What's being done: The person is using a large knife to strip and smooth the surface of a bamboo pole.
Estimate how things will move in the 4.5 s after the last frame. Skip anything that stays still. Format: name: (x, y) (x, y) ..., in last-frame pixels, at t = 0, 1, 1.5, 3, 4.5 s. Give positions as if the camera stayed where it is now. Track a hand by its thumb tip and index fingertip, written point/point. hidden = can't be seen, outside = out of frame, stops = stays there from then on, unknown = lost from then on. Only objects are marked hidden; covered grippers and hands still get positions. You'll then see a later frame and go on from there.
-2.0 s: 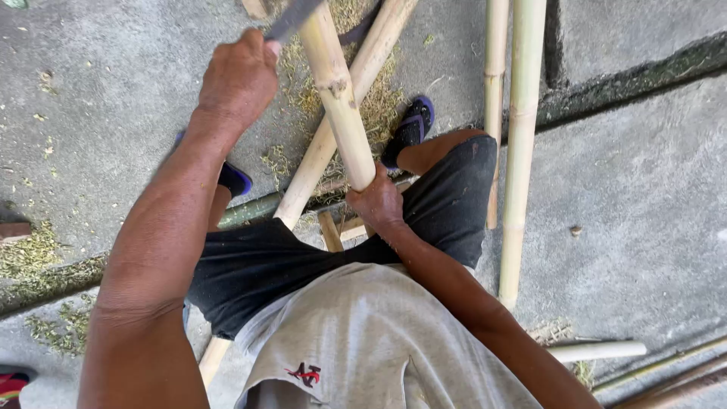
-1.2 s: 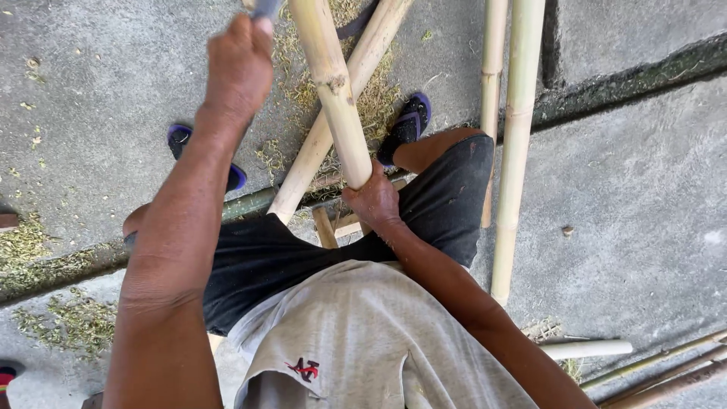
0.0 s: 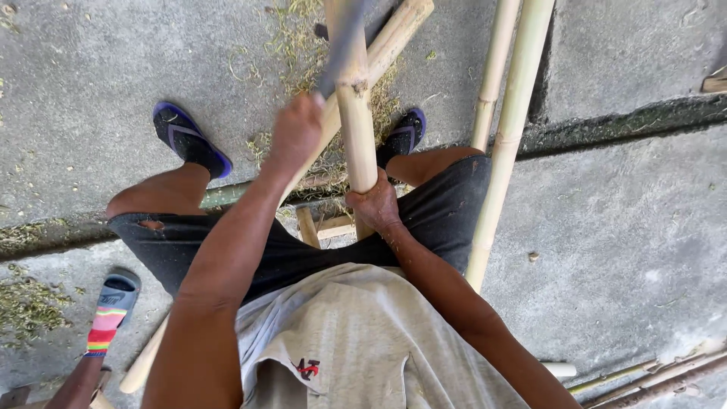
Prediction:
large knife with wooden handle: (324, 89) (333, 109) (336, 110) (335, 117) (312, 84)
left hand: (315, 94)/(312, 101) (333, 123)/(328, 121) (337, 128)/(333, 121) (331, 134)/(327, 131) (306, 93)/(291, 97)

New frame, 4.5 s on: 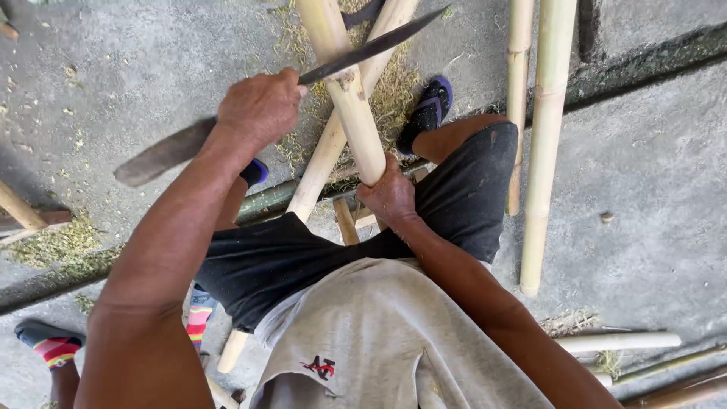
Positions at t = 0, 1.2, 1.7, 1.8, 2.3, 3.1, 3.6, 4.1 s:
large knife with wooden handle: (304, 80) (296, 75) (269, 18) (295, 52) (279, 41) (308, 83) (299, 48) (258, 31)
pale bamboo pole: (351, 100) (351, 104) (352, 106) (353, 106) (353, 106) (353, 100) (362, 97) (368, 93)
left hand: (299, 90)/(286, 97) (287, 58)/(277, 72) (276, 37)/(270, 52) (284, 59)/(277, 62) (276, 54)/(264, 77) (290, 73)/(285, 93) (304, 60)/(307, 82) (264, 36)/(275, 46)

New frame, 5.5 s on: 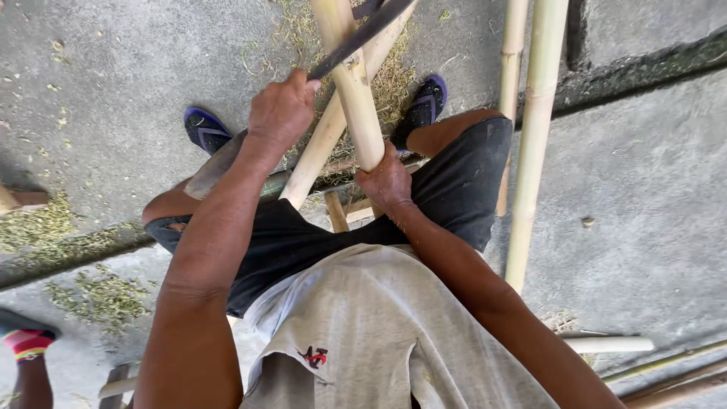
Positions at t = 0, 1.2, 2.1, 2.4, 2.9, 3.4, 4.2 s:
large knife with wooden handle: (315, 75) (314, 68) (298, 40) (297, 36) (317, 70) (303, 44) (334, 99)
pale bamboo pole: (356, 93) (355, 93) (355, 91) (355, 90) (356, 86) (356, 88) (352, 78)
left hand: (314, 83)/(305, 87) (303, 67)/(298, 77) (307, 52)/(299, 62) (309, 51)/(306, 59) (315, 83)/(309, 90) (312, 54)/(309, 62) (328, 104)/(316, 112)

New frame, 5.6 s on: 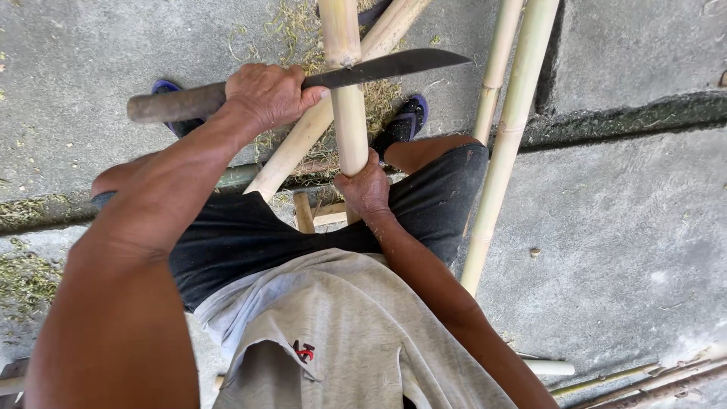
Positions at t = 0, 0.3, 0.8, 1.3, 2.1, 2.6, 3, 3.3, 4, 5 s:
large knife with wooden handle: (314, 82) (313, 106) (316, 92) (327, 136) (313, 85) (331, 138) (329, 124) (340, 115) (328, 120) outside
left hand: (329, 94)/(294, 97) (329, 120)/(293, 120) (325, 104)/(288, 106) (342, 147)/(305, 147) (329, 92)/(293, 105) (342, 148)/(305, 149) (344, 129)/(308, 132) (352, 121)/(320, 135) (341, 131)/(305, 134) outside/(280, 21)

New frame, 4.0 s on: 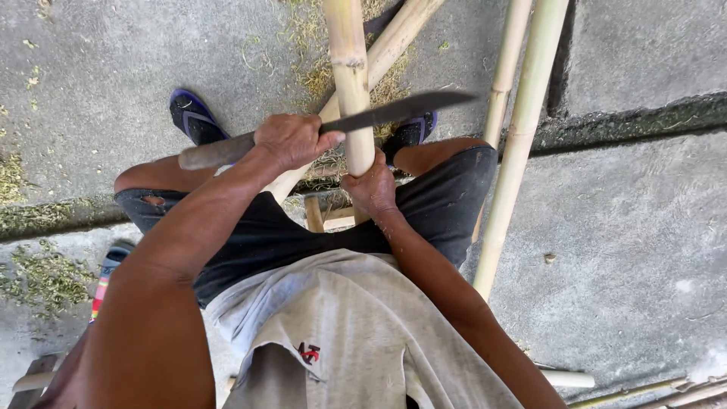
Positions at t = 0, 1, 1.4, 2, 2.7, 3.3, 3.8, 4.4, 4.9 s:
large knife with wooden handle: (331, 127) (299, 3) (273, 112) (243, 115) (236, 44) (278, 75) (300, 93) (318, 69) (320, 70)
left hand: (343, 138)/(309, 141) (307, 10)/(284, 32) (284, 123)/(292, 141) (248, 126)/(266, 135) (245, 58)/(259, 77) (280, 86)/(289, 105) (301, 101)/(302, 120) (323, 79)/(313, 95) (321, 76)/(317, 97)
right hand: (348, 177)/(375, 146) (349, 182)/(375, 149) (346, 179)/(366, 148) (350, 165)/(372, 144) (337, 162)/(365, 135) (339, 168)/(361, 146) (342, 163)/(358, 143) (344, 156)/(362, 137) (339, 159)/(365, 137)

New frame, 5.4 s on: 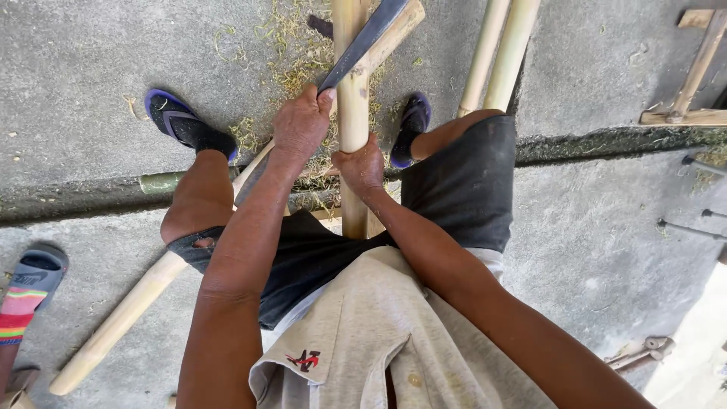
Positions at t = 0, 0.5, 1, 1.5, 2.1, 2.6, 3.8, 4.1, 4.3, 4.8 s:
large knife with wooden handle: (328, 82) (302, 41) (295, 48) (307, 70) (310, 78) (299, 63) (309, 76) (311, 85) (310, 104) (308, 117)
pale bamboo pole: (353, 102) (337, 100) (338, 103) (340, 98) (338, 99) (337, 102) (337, 103) (336, 101) (338, 108) (338, 108)
left hand: (330, 89)/(319, 103) (306, 55)/(298, 76) (290, 56)/(293, 77) (308, 82)/(293, 97) (309, 82)/(291, 94) (306, 78)/(295, 95) (313, 91)/(290, 103) (311, 102)/(293, 112) (299, 112)/(295, 113) (263, 173)/(228, 126)
right hand: (338, 154)/(358, 135) (320, 155)/(344, 129) (320, 154)/(345, 134) (322, 152)/(345, 131) (321, 153)/(346, 129) (322, 154)/(347, 130) (320, 154)/(341, 133) (319, 152)/(338, 133) (356, 106)/(367, 95) (374, 66)/(367, 72)

